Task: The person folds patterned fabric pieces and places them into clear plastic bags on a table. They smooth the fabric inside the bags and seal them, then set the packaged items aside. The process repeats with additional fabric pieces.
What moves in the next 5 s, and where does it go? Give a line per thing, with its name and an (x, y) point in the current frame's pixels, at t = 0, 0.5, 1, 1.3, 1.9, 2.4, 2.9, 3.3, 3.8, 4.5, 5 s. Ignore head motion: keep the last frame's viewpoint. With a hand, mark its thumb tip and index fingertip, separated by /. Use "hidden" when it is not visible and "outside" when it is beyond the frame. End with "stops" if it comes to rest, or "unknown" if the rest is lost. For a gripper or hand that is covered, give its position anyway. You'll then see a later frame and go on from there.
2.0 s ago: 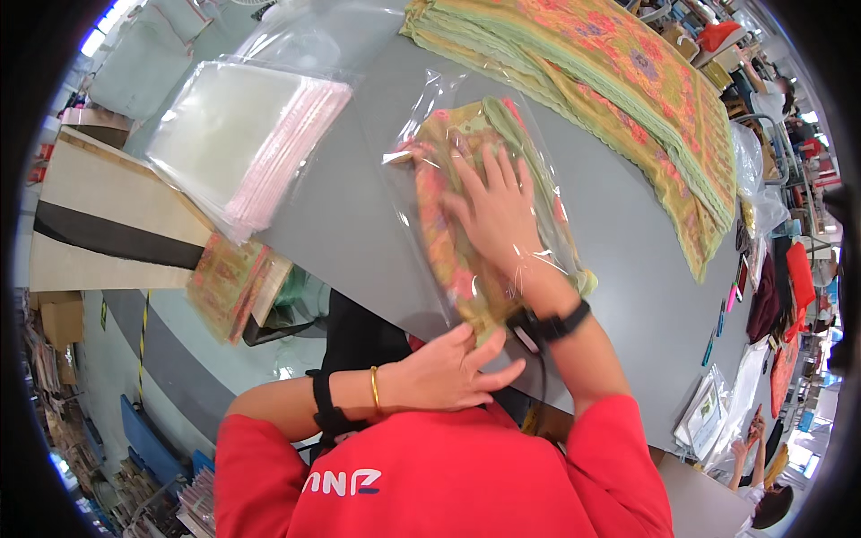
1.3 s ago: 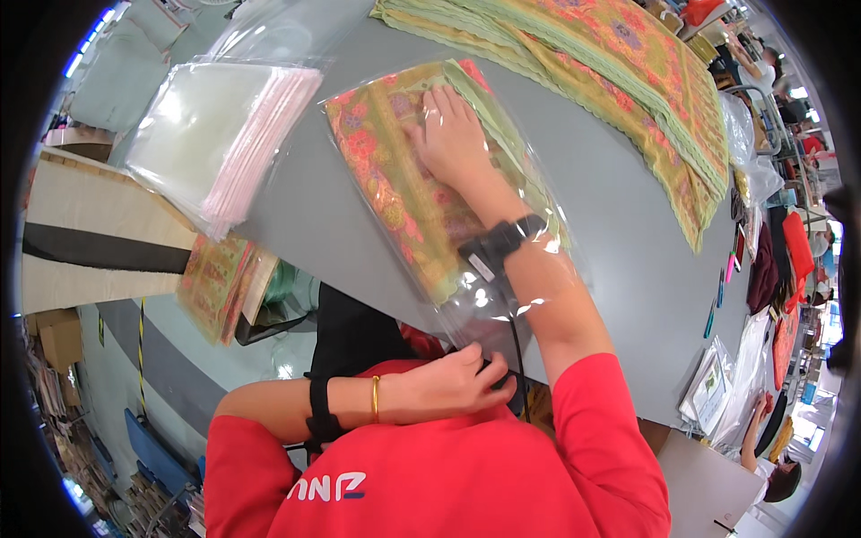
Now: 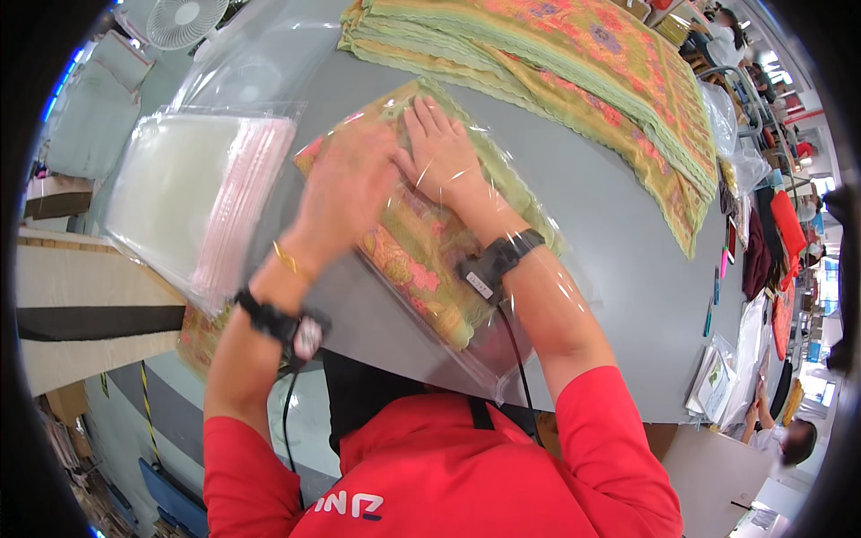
green and orange floral fabric: (428, 213) (423, 216) (437, 219) (440, 208) (444, 214) (434, 233) (435, 237) (440, 248) (418, 319) (231, 322) (231, 327)
clear plastic bag: (437, 231) (435, 233) (448, 241) (456, 251) (460, 251) (441, 252) (435, 241) (443, 250) (418, 319) (231, 322) (231, 327)
left hand: (395, 177)/(394, 143) (388, 163)/(387, 117) (435, 255)/(463, 207) (470, 314)/(497, 270) (473, 304)/(498, 263) (404, 391)/(421, 351) (372, 333)/(364, 328) (392, 355)/(384, 336) (336, 362)/(327, 343) (205, 366)/(197, 365) (250, 348)/(253, 334)
right hand: (389, 151)/(413, 110) (404, 150)/(434, 109) (511, 294)/(548, 245) (527, 352)/(528, 327) (488, 381)/(481, 380) (602, 323)/(584, 305) (546, 267)/(550, 268) (534, 306)/(500, 300) (523, 272)/(535, 232) (281, 325)/(262, 313) (555, 327)/(554, 325)

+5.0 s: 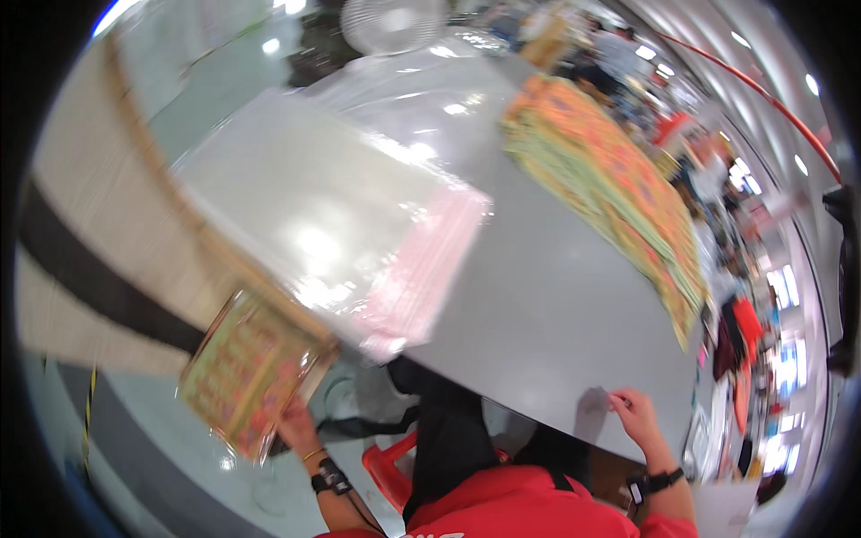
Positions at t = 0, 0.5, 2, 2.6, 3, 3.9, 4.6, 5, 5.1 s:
green and orange floral fabric: (249, 373) (259, 393) stops
clear plastic bag: (249, 373) (259, 393) stops
green and orange floral fabric: (619, 175) (619, 175) (623, 221) (638, 362) (607, 357) (571, 333) (524, 291) (586, 309) (591, 326)
left hand: (270, 403)/(274, 389) (188, 373)/(186, 366) (348, 124)/(353, 118) (327, 329)/(336, 326) (390, 204)/(393, 199) (426, 310)/(416, 291) (390, 213)/(379, 214) (521, 259)/(536, 221) (546, 339)/(561, 317)
right hand: (612, 399)/(609, 399) (598, 394)/(598, 393) (676, 329)/(677, 326) (671, 485)/(669, 480) (692, 418)/(687, 421) (635, 326)/(638, 310) (486, 143)/(486, 140) (613, 178)/(612, 168) (621, 236)/(621, 229)

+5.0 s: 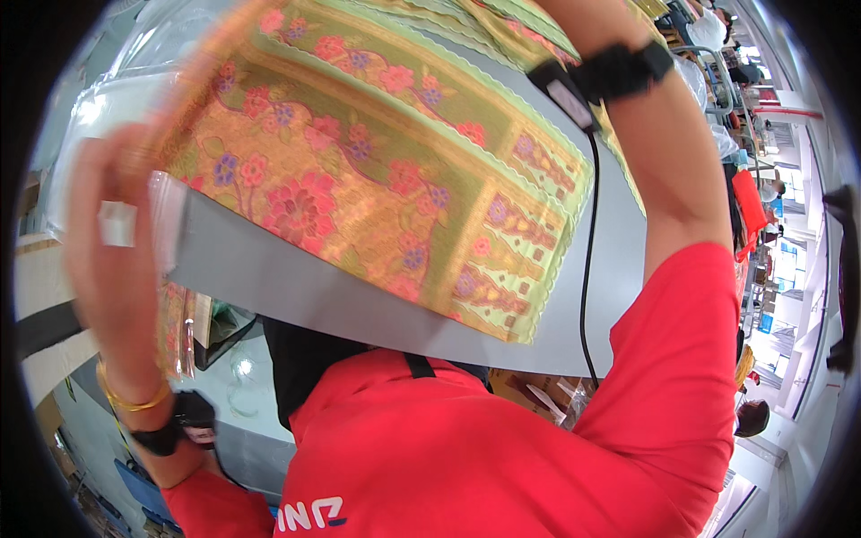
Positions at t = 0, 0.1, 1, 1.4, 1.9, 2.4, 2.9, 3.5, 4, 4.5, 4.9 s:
green and orange floral fabric: (363, 168) (393, 190) (388, 170) (348, 158) (367, 138) (377, 160) (456, 316) (453, 242) stops
clear plastic bag: (114, 114) (114, 114) (114, 114) (114, 114) (114, 114) (114, 114) (114, 114) (114, 114) (114, 114) (105, 166) (105, 164)
left hand: (144, 184)/(132, 138) (268, 238)/(276, 204) (332, 239)/(319, 218) (204, 181)/(194, 182) (298, 260)/(295, 258) (352, 307)/(352, 281) (236, 247)/(250, 238) (401, 217)/(409, 161) (366, 290)/(361, 273) (150, 183)/(142, 178) (150, 179)/(142, 182)
right hand: outside (445, 33)/(435, 23) (444, 60)/(443, 48) (326, 29)/(319, 19) (481, 65)/(464, 55) (510, 159)/(496, 141) (588, 306)/(578, 295) (520, 271)/(527, 222) (414, 249)/(395, 191) (411, 234)/(403, 216) (412, 236)/(406, 217)

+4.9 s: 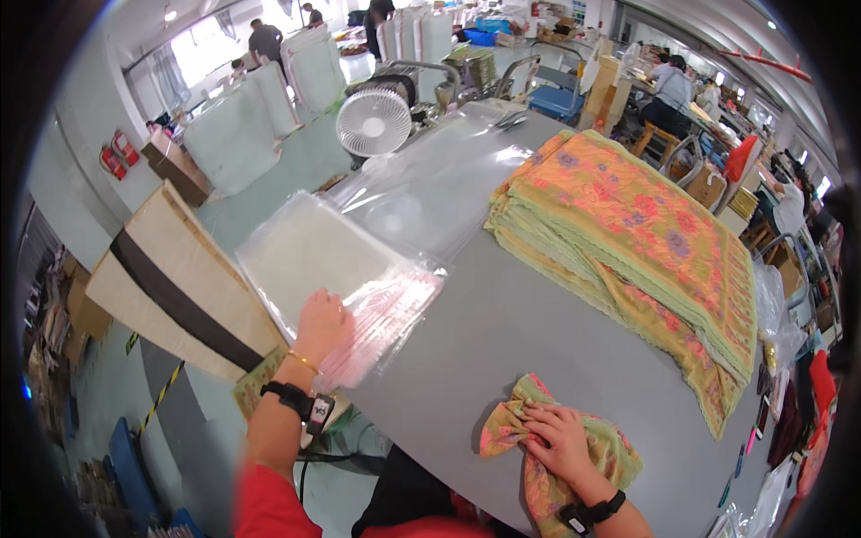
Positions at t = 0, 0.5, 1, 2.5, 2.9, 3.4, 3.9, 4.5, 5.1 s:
green and orange floral fabric: (558, 451) (557, 452) (556, 449) (528, 381) (519, 386) (508, 386) (503, 385) (511, 390) (515, 391)
clear plastic bag: (336, 282) (339, 289) (339, 290) (531, 390) (526, 412) (520, 414) (511, 403) (520, 407) (524, 412)
left hand: (348, 310)/(338, 307) (342, 307)/(338, 304) (346, 309)/(345, 301) outside/(562, 524) outside outside outside (492, 360)/(512, 326) (506, 396)/(532, 363)
right hand: (527, 441)/(528, 427) (532, 439)/(533, 422) (534, 440)/(535, 423) (494, 367)/(510, 336) (486, 404)/(499, 365) (494, 340)/(513, 310) (477, 328)/(497, 297) (486, 341)/(518, 307) (534, 447)/(573, 404)

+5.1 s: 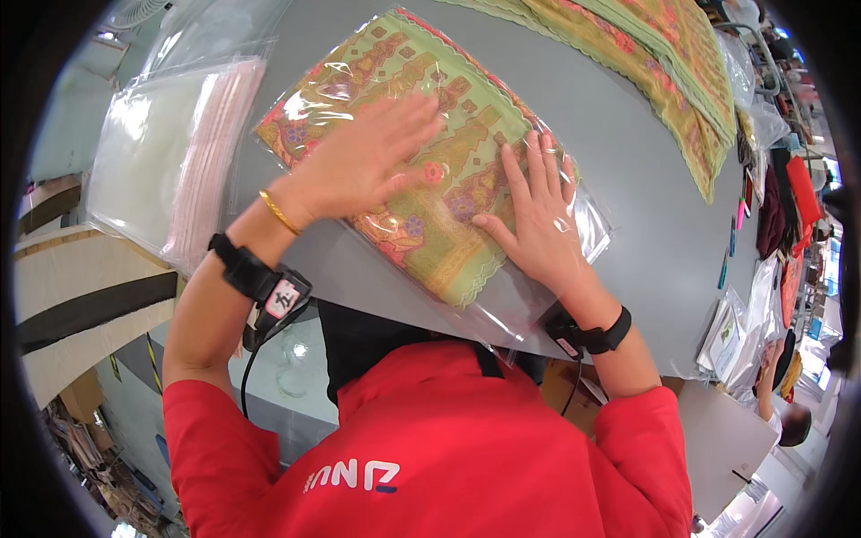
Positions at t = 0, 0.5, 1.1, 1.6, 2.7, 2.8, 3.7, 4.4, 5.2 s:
green and orange floral fabric: (417, 151) (412, 129) (419, 127) (419, 128) (413, 116) (414, 118) (416, 135) (424, 181) (193, 326)
clear plastic bag: (433, 175) (437, 164) (444, 170) (445, 171) (436, 160) (440, 160) (421, 143) (424, 181) (193, 326)
left hand: (408, 161)/(429, 104) (451, 242)/(480, 189) (459, 247)/(488, 200) (458, 246)/(488, 200) (448, 247)/(479, 201) unknown
right hand: (477, 220)/(511, 149) (526, 263)/(535, 225) (479, 321)/(476, 319) (470, 331)/(455, 314) (458, 321)/(455, 320) (497, 325)/(494, 326) (568, 196)/(568, 199) (524, 188)/(513, 142) (183, 290)/(163, 265)

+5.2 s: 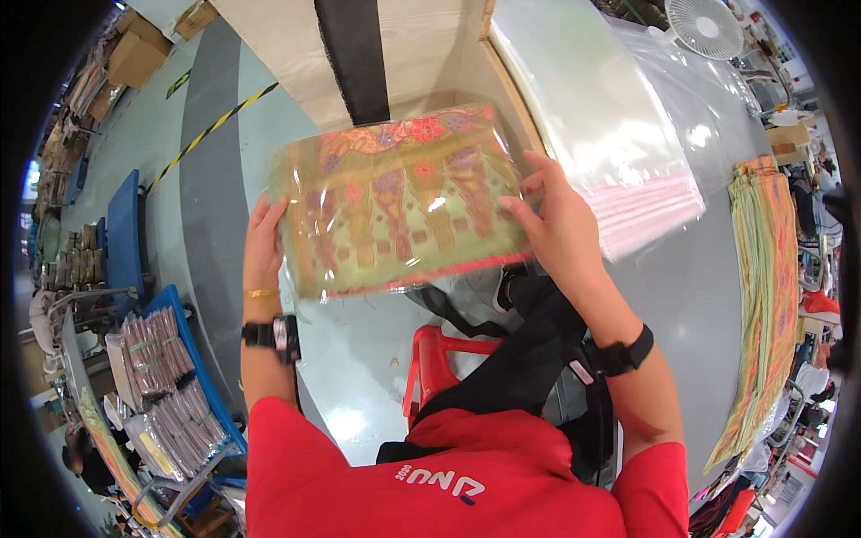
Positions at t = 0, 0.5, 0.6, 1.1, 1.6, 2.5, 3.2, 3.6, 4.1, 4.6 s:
green and orange floral fabric: (401, 202) (403, 180) (400, 183) (406, 192) (414, 178) (437, 182) (483, 174) (485, 183) stops
clear plastic bag: (401, 202) (403, 180) (400, 183) (406, 192) (414, 178) (437, 182) (483, 174) (485, 183) stops
floral fabric in clear bag: hidden hidden hidden hidden hidden hidden hidden (400, 238) (406, 264) (405, 127)
left hand: (284, 200)/(288, 187) (346, 208)/(343, 213) (386, 227)/(395, 236) (383, 215)/(391, 223) (364, 194)/(377, 200) (384, 216)/(392, 218) (358, 216)/(381, 218) (378, 229)/(388, 230) (376, 272)/(374, 264) (367, 176)/(371, 167)
right hand: (515, 207)/(530, 167) (654, 323)/(651, 316) (651, 333)/(649, 328) (636, 323)/(640, 321) (631, 326)/(635, 323) (638, 329)/(639, 325) (626, 325)/(633, 323) stops

